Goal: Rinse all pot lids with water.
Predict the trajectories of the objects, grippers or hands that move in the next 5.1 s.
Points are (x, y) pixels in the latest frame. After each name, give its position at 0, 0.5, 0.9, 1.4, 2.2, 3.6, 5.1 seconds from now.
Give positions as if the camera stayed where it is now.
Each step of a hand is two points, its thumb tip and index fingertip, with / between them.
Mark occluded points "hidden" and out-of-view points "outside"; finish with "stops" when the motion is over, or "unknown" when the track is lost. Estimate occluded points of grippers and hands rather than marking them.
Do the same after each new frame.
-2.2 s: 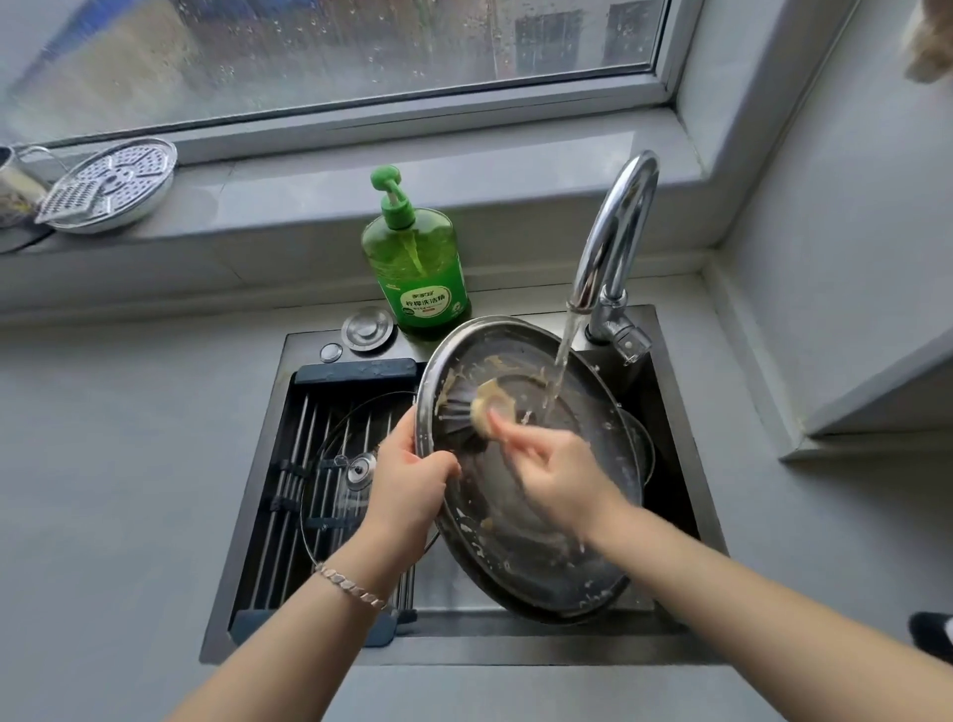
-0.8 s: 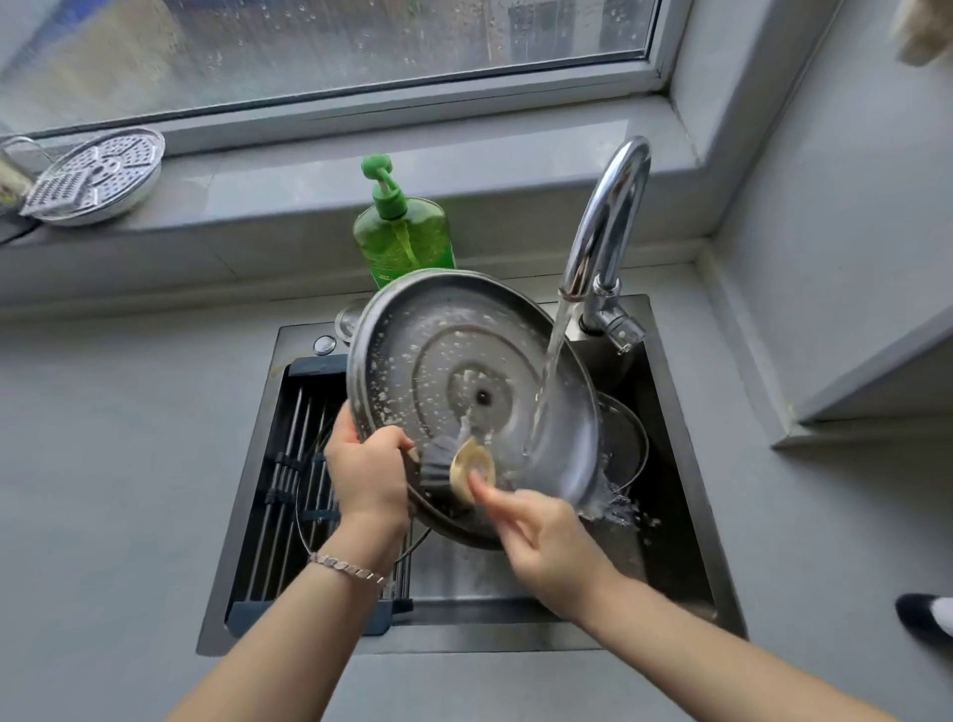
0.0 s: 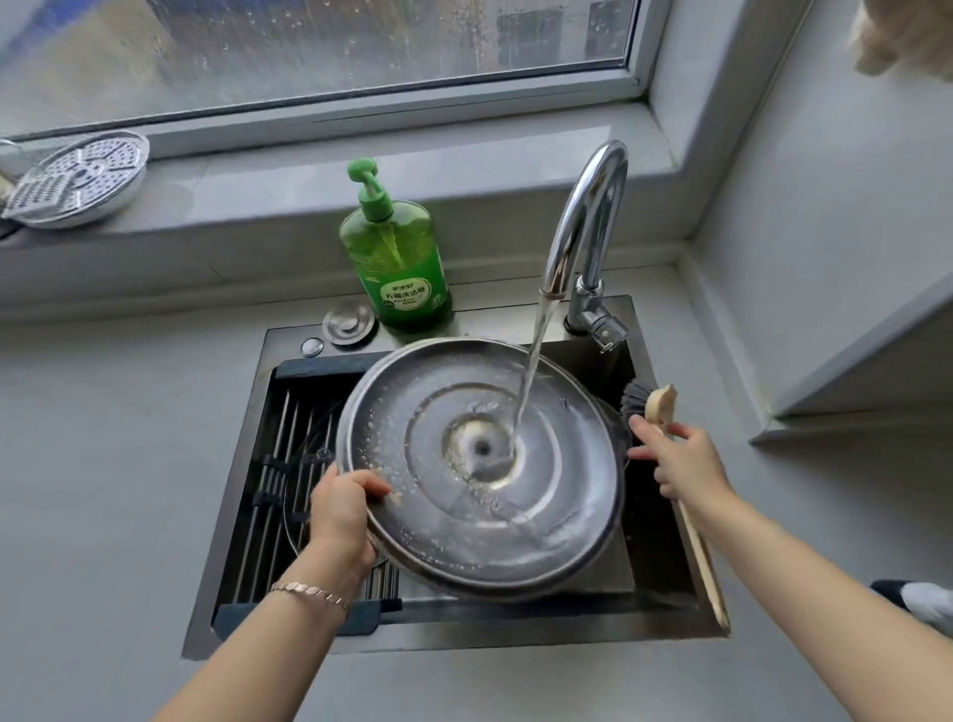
wooden-handled dish brush: (670, 454) (728, 406) (720, 462) (614, 456) (683, 510) (469, 441) (598, 411)
large steel lid with black knob: (481, 462) (580, 477) (551, 471) (465, 438) (492, 518) (258, 474) (355, 469)
domed steel lid with white knob: (595, 431) (595, 431) (595, 431) (595, 431) (595, 431) (595, 431) (552, 432)
left hand: (383, 496)/(378, 467) (458, 482)/(492, 501) (425, 461)/(455, 467) (349, 401)/(349, 406) (353, 489)/(353, 495) (290, 404)/(300, 379) (526, 464)/(523, 392)
right hand: (626, 417)/(643, 430) (683, 405)/(703, 361) (669, 460)/(681, 443) (575, 446)/(584, 454) (641, 514)/(656, 519) (457, 456)/(444, 465) (594, 450)/(571, 426)

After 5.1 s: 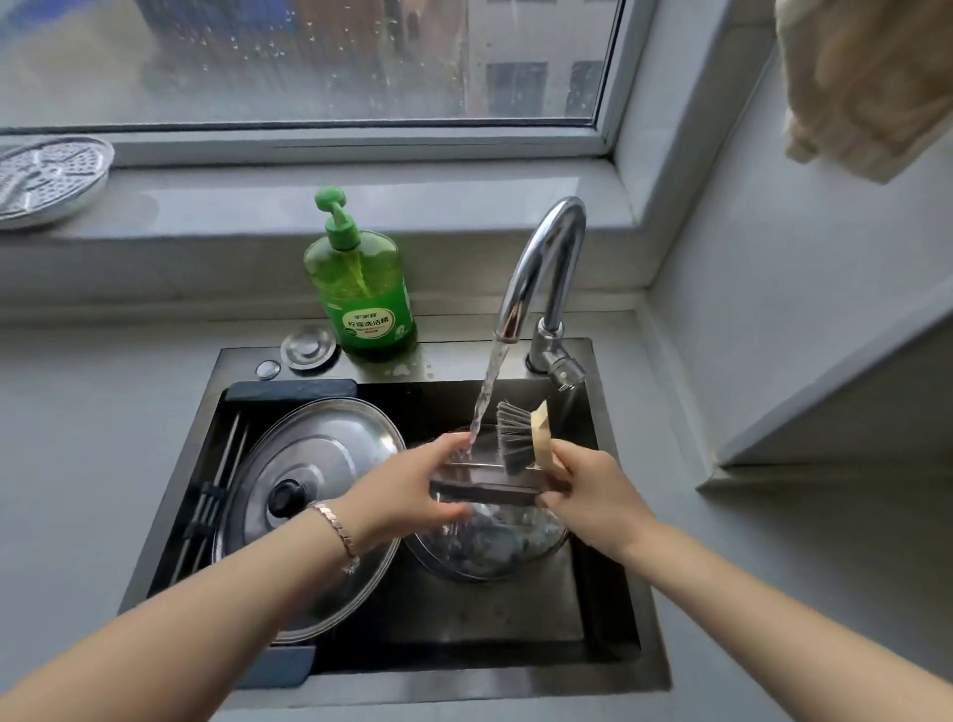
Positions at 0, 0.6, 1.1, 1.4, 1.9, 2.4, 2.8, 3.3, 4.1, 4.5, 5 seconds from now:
wooden-handled dish brush: (548, 454) (570, 460) (469, 449) (471, 418) (539, 392) (531, 482) (508, 506) (601, 515) (552, 431) (567, 476) (503, 461)
domed steel lid with white knob: (491, 479) (446, 504) (445, 498) (458, 509) (435, 463) (414, 405) (397, 417) (485, 513) (512, 534) (470, 481) (492, 482)
left hand: (475, 504)/(477, 430) (421, 461)/(431, 467) (436, 500)/(436, 456) (446, 507)/(445, 466) (422, 477)/(428, 430) (419, 413)/(397, 387) (403, 418)/(374, 402) (457, 466)/(441, 457) (446, 520)/(483, 467) (414, 543)/(410, 472) (423, 542)/(429, 459)
right hand: (543, 493)/(521, 468) (562, 459)/(588, 437) (471, 456)/(465, 399) (475, 427)/(465, 375) (537, 400)/(527, 363) (516, 473)/(516, 426) (505, 521)/(508, 460) (540, 600)/(563, 525) (537, 448)/(518, 411) (571, 487)/(569, 454) (503, 475)/(490, 454)

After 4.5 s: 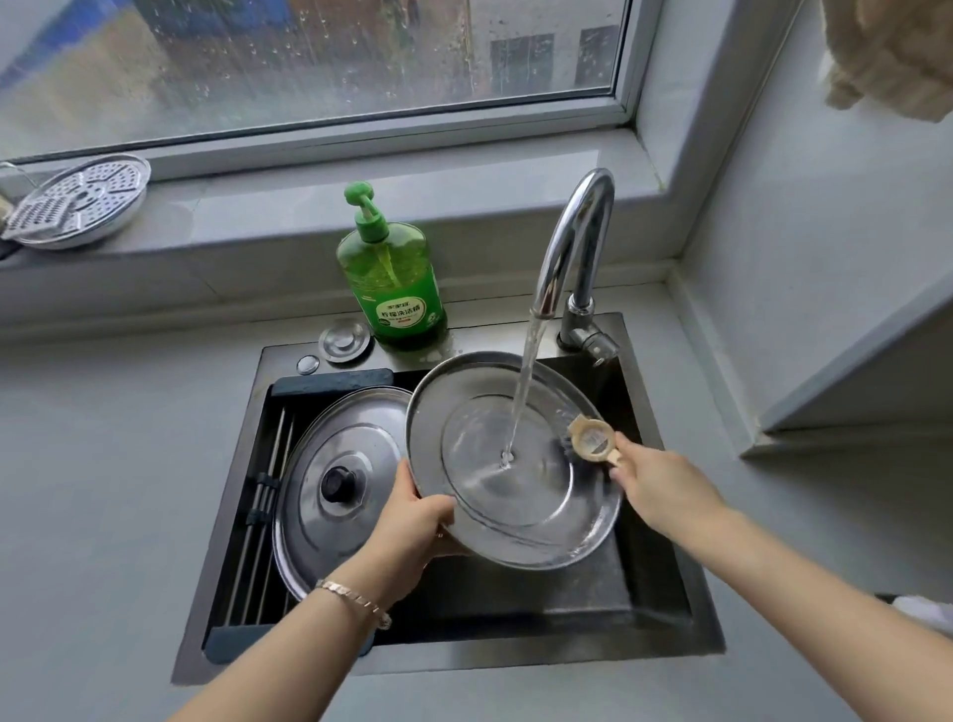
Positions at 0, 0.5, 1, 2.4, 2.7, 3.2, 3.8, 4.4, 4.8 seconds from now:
wooden-handled dish brush: (608, 450) (543, 437) (510, 406) (600, 513) (584, 500) (608, 505) (616, 522) (626, 519) (656, 503)
domed steel lid with white knob: (512, 459) (535, 458) (553, 474) (433, 337) (347, 420) (335, 474) (337, 487) stops
large glass lid with steel knob: (534, 490) (534, 490) (534, 490) (534, 490) (534, 490) (534, 490) (534, 490) (548, 491) (565, 490)
left hand: (464, 519)/(454, 453) (474, 516)/(472, 439) (483, 534)/(488, 460) (386, 387)/(394, 304) (297, 510)/(317, 429) (377, 521)/(347, 453) (497, 544)/(461, 521) (517, 533)/(507, 516) (527, 527)/(504, 447)
right hand: (613, 460)/(608, 428) (545, 450)/(530, 432) (509, 418)/(497, 409) (604, 524)/(602, 526) (589, 513)/(586, 518) (620, 521)/(610, 531) (620, 534)/(612, 544) (627, 527)/(621, 526) (661, 514)/(655, 476)

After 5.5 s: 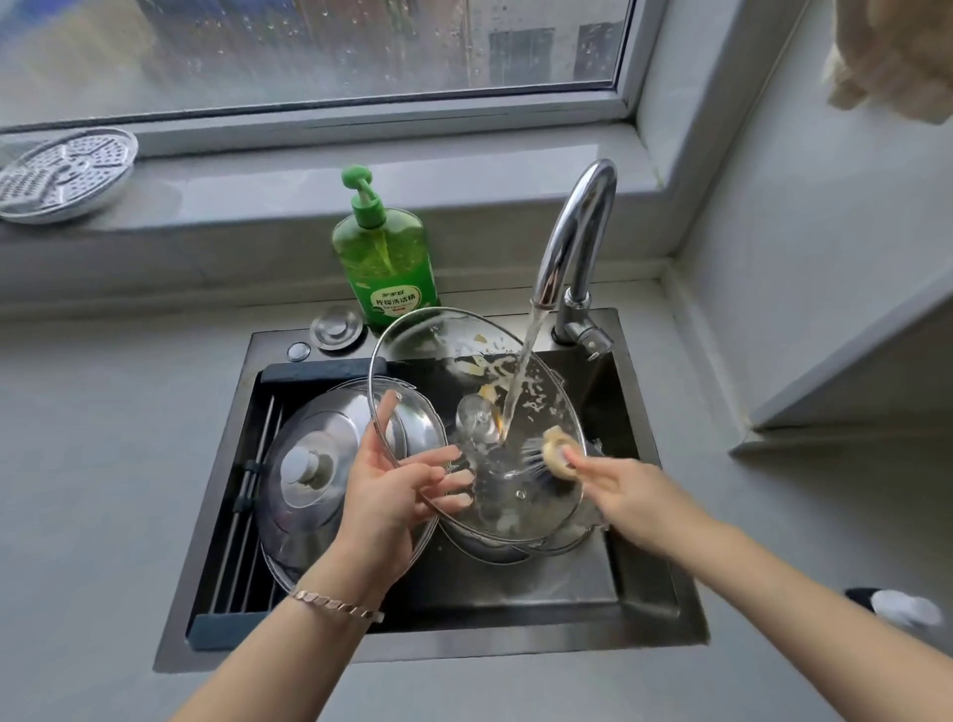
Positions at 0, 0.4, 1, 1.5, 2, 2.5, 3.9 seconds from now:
wooden-handled dish brush: (573, 460) (583, 417) (538, 426) (529, 376) (543, 382) (599, 467) (531, 412)
large glass lid with steel knob: (476, 424) (497, 446) (484, 452) (484, 465) (483, 452) (509, 490) (494, 461)
left hand: (436, 481)/(407, 390) (447, 499)/(428, 397) (435, 505)/(417, 402) (431, 514)/(423, 406) (427, 503)/(415, 397) (472, 479)/(468, 446) (445, 398)/(479, 421)
right hand: (575, 481)/(549, 448) (583, 432)/(563, 408) (534, 440)/(516, 410) (525, 387)/(513, 372) (541, 399)/(531, 375) (557, 542)/(582, 500) (531, 441)/(516, 412)

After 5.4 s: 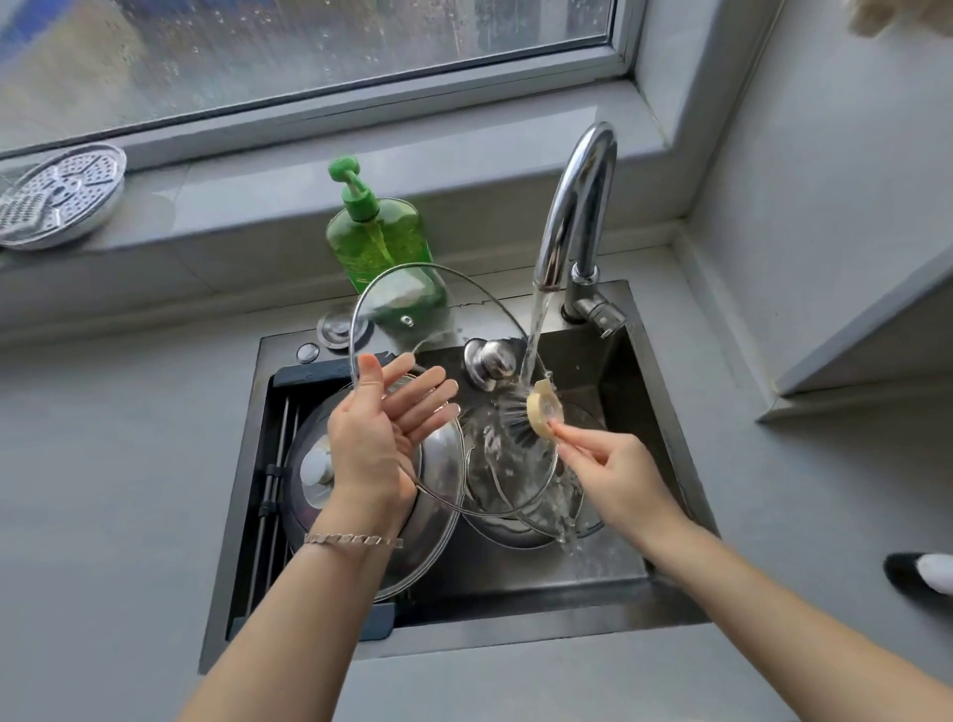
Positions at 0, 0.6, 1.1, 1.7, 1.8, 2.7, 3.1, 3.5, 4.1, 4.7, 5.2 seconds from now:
wooden-handled dish brush: (555, 424) (475, 470) (551, 468) (662, 477) (674, 457) (587, 499) (565, 525) (519, 527) (546, 524) (597, 539) (645, 529)
large glass lid with steel knob: (454, 387) (463, 407) (410, 386) (492, 449) (515, 451) (462, 469) (310, 441) (321, 443) (343, 454) (337, 462) (337, 462)
left hand: (367, 352)/(418, 362) (364, 371)/(420, 382) (308, 375)/(370, 372) (368, 421)/(426, 426) (388, 434)/(445, 435) (362, 399)/(375, 430) (223, 334)/(231, 389) (186, 503)/(225, 503) (271, 530)/(328, 515) (463, 500)/(482, 497) (517, 500)/(510, 503)
right hand: (559, 444)/(548, 417) (494, 496)/(458, 457) (556, 492)/(541, 454) (617, 420)/(616, 447) (622, 417)/(622, 432) (549, 488)/(542, 500) (545, 533)/(550, 540) (505, 542)/(507, 552) (530, 531)/(527, 541) (577, 548)/(576, 557) (637, 543)/(629, 553)

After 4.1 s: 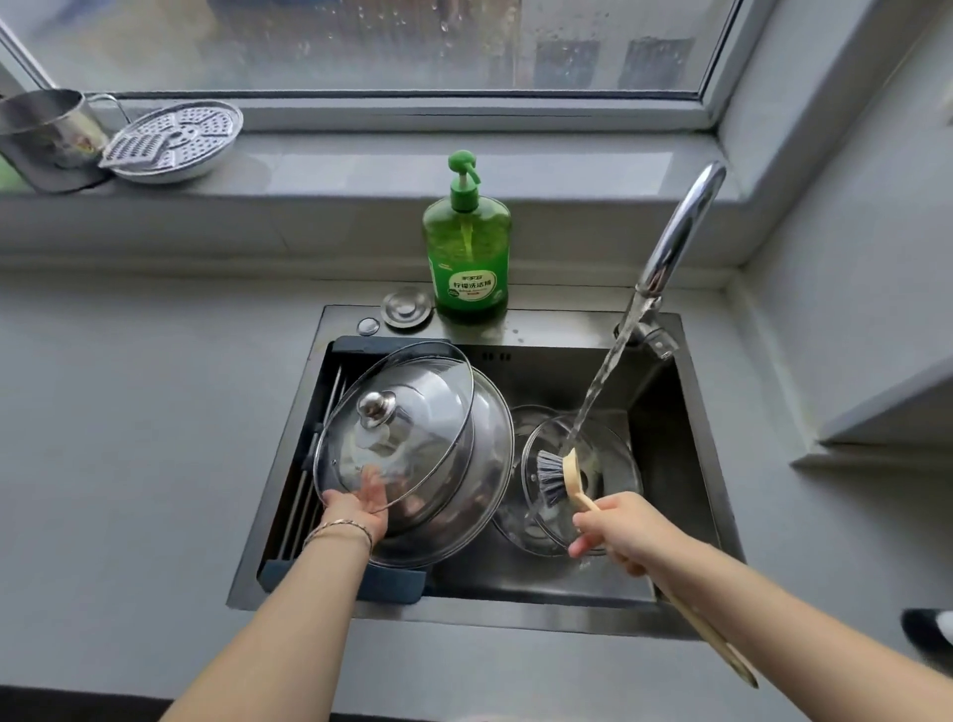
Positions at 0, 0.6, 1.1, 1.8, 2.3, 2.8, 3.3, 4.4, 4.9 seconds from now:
wooden-handled dish brush: (596, 515) (636, 542) (677, 543) (707, 488) (596, 423) (606, 446) (602, 339) (618, 453) (687, 445)
small glass lid with black knob: (584, 479) (584, 479) (583, 478) (599, 453) (588, 414) (558, 397) (595, 410) (551, 388) (626, 459)
left hand: (323, 480)/(374, 478) (519, 480)/(537, 481) (544, 502)/(534, 505) (574, 479)/(564, 435) (563, 458)/(548, 376) (524, 447)/(508, 361) (563, 452)/(534, 366) (525, 433)/(503, 350) (594, 441)/(594, 462)
right hand: (580, 520)/(575, 528) (616, 547)/(613, 555) (669, 555)/(658, 564) (710, 498)/(695, 504) (602, 443)/(569, 398) (607, 455)/(570, 424) (603, 344)/(579, 321) (622, 467)/(588, 431) (675, 480)/(691, 475)

